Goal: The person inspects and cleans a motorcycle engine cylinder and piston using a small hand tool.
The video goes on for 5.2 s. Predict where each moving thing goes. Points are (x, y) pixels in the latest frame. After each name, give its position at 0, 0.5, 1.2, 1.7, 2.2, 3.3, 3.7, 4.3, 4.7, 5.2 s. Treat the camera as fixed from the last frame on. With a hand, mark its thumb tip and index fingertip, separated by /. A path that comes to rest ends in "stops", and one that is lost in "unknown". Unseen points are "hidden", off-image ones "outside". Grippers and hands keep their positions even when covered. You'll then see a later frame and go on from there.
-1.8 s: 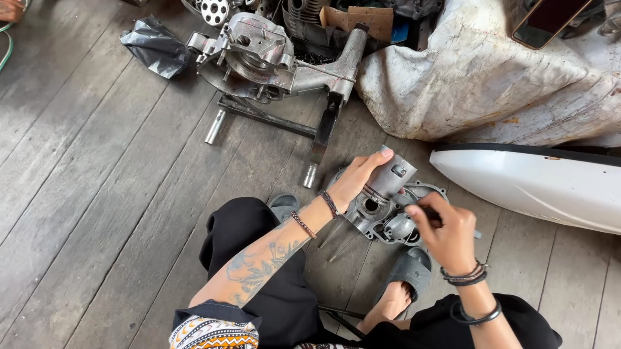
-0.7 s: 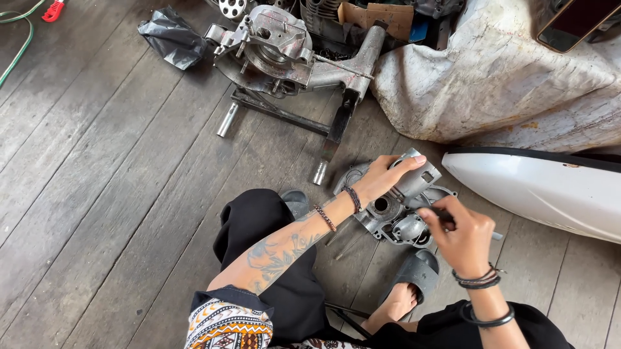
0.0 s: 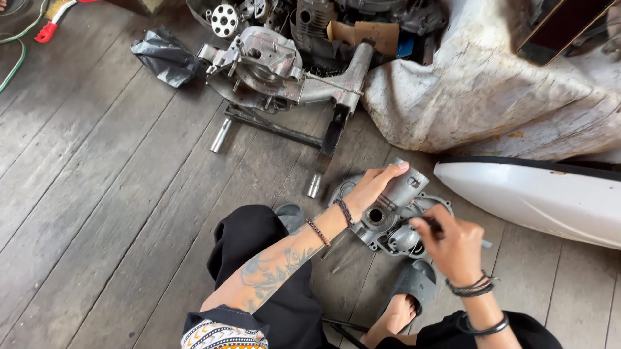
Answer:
silver metal piston: (404, 186) (407, 193) (408, 200) (402, 196) (411, 199) (417, 192) (404, 181) (397, 189) (403, 186) (405, 188)
thin dark hand tool: (433, 225) (452, 216) (452, 219) (429, 225) (470, 218) (456, 225) (452, 211) (438, 212) (436, 212) (452, 209)
left hand: (415, 166)/(412, 176) (407, 171)/(411, 190) (425, 176)/(414, 185) (431, 167)/(409, 178) (413, 175)/(420, 190) (415, 188)/(424, 177) (407, 186)/(405, 174) (407, 199)/(403, 172) (415, 192)/(410, 172) (418, 192)/(412, 173)
right hand: (410, 220)/(425, 221) (440, 208)/(447, 212) (442, 209)/(445, 223) (416, 225)/(425, 234) (452, 215)/(462, 216) (425, 230)/(444, 224) (432, 216)/(444, 209) (422, 222)/(436, 214) (422, 222)/(434, 213) (438, 214)/(447, 210)

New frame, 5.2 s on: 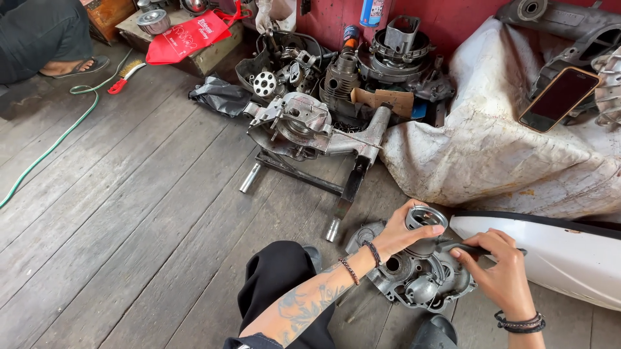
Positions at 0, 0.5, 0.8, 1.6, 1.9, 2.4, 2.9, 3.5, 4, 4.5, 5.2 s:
thin dark hand tool: (470, 250) (454, 257) (458, 257) (455, 258) (457, 258) (465, 252) (471, 252) (477, 252) (459, 258) (467, 254) (468, 252)
right hand: (456, 255)/(465, 251) (440, 265)/(452, 261) (441, 260)/(454, 256) (434, 261)/(451, 261) (437, 260)/(453, 259) (449, 257)/(462, 254) (452, 257)/(466, 253) (460, 255)/(471, 253) (440, 265)/(455, 261) (446, 260)/(460, 257) (452, 252)/(462, 255)

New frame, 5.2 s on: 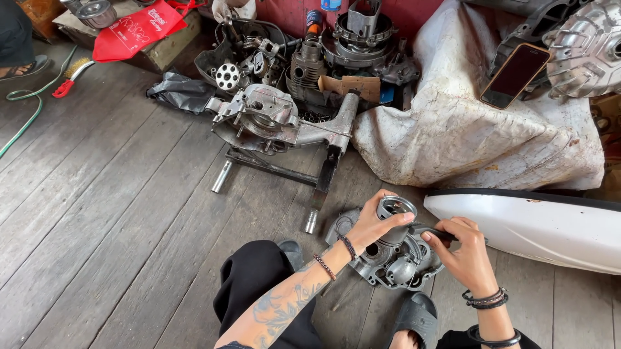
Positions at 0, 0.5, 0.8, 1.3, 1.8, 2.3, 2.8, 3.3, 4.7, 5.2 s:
thin dark hand tool: (440, 235) (446, 230) (444, 235) (445, 230) (439, 237) (452, 231) (442, 240) stops
left hand: (407, 218)/(399, 205) (409, 215)/(400, 202) (407, 214)/(400, 204) (404, 204)/(404, 202) (401, 201)/(407, 205) (411, 212)/(417, 214) (409, 213)/(414, 214) stops
right hand: (424, 237)/(434, 239) (434, 226)/(440, 234) (431, 230)/(437, 241) (432, 224)/(437, 235) (423, 231)/(427, 234) (440, 225)/(447, 237) (428, 237)/(434, 242) (427, 236)/(436, 240) (432, 234)/(442, 243) (430, 236)/(441, 244)

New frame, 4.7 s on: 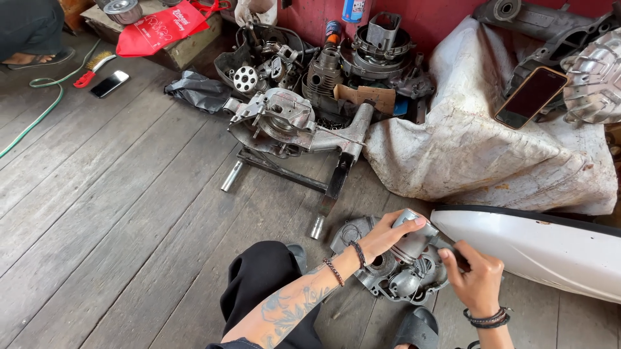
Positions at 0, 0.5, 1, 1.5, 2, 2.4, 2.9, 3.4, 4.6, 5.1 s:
thin dark hand tool: (454, 253) (452, 254) (451, 257) (450, 258) (453, 259) (452, 258) (450, 256) (451, 258) (438, 261) (454, 256)
right hand: (442, 248)/(452, 257) (441, 249)/(451, 258) (440, 251)/(451, 260) (441, 253)/(448, 259) (442, 255)/(451, 258) (441, 253)/(450, 259) (441, 252)/(449, 258) (441, 257)/(449, 255) (422, 259)/(431, 261) (441, 252)/(449, 256)

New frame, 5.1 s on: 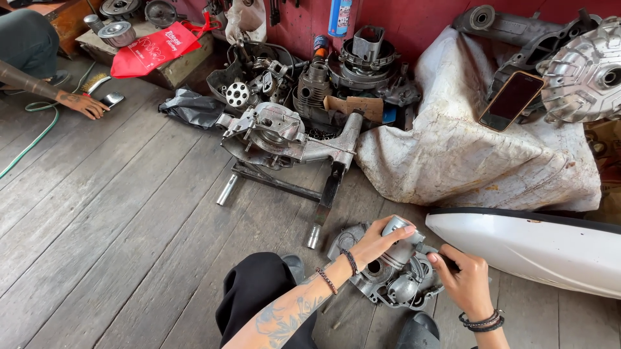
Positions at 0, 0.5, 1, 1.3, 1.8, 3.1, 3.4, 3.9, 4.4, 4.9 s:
silver metal piston: (400, 240) (401, 238) (402, 241) (403, 243) (400, 243) (431, 247) (439, 248) (454, 256) (453, 255) (453, 260)
thin dark hand tool: (444, 260) (443, 255) (439, 259) (446, 260) (443, 258) (477, 290) (475, 295) (497, 317) (488, 314) (476, 310)
left hand: (410, 231)/(413, 232) (411, 228)/(411, 228) (412, 232)/(414, 232) (415, 235)/(415, 234) (413, 235)/(413, 234) (420, 217)/(447, 225) (424, 221)/(447, 221) (447, 245)/(465, 229) (448, 252)/(460, 233) (456, 254)/(463, 239)
right hand: (431, 256)/(440, 260) (431, 250)/(436, 251) (429, 254)/(432, 259) (434, 254)/(437, 258) (432, 253)/(435, 260) (457, 286)/(477, 273) (462, 291)/(473, 288) (481, 304)/(489, 303) (473, 299)/(482, 303) (457, 295)/(470, 297)

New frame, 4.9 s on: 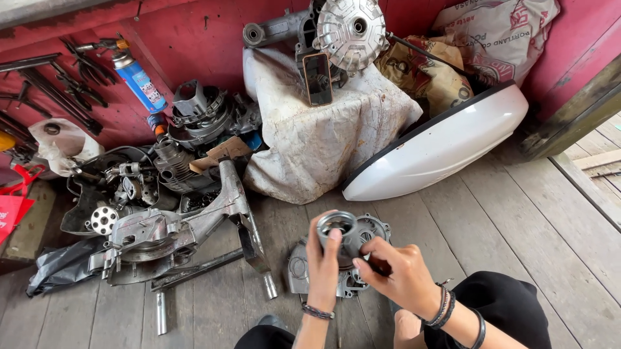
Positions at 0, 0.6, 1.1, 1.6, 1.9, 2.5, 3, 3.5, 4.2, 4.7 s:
silver metal piston: (341, 238) (333, 239) (344, 242) (332, 245) stops
thin dark hand tool: (376, 264) (380, 247) (386, 245) (370, 256) (371, 251) (365, 253) (370, 246) (374, 239) (371, 245) (372, 246)
left hand: (337, 233)/(338, 215) (313, 223)/(338, 215) (331, 220)/(352, 222) (316, 223)/(337, 225) (314, 227)/(322, 231) (310, 223)/(324, 230) (315, 221)/(322, 226) stops
right hand: (359, 263)/(365, 257) (362, 246)/(367, 238) (370, 253)/(374, 243) (356, 265)/(359, 255) (358, 257)/(361, 249) (353, 260)/(354, 250) (358, 255)/(360, 246) (359, 246)/(365, 240) (357, 254)/(361, 247) (357, 256)/(360, 248)

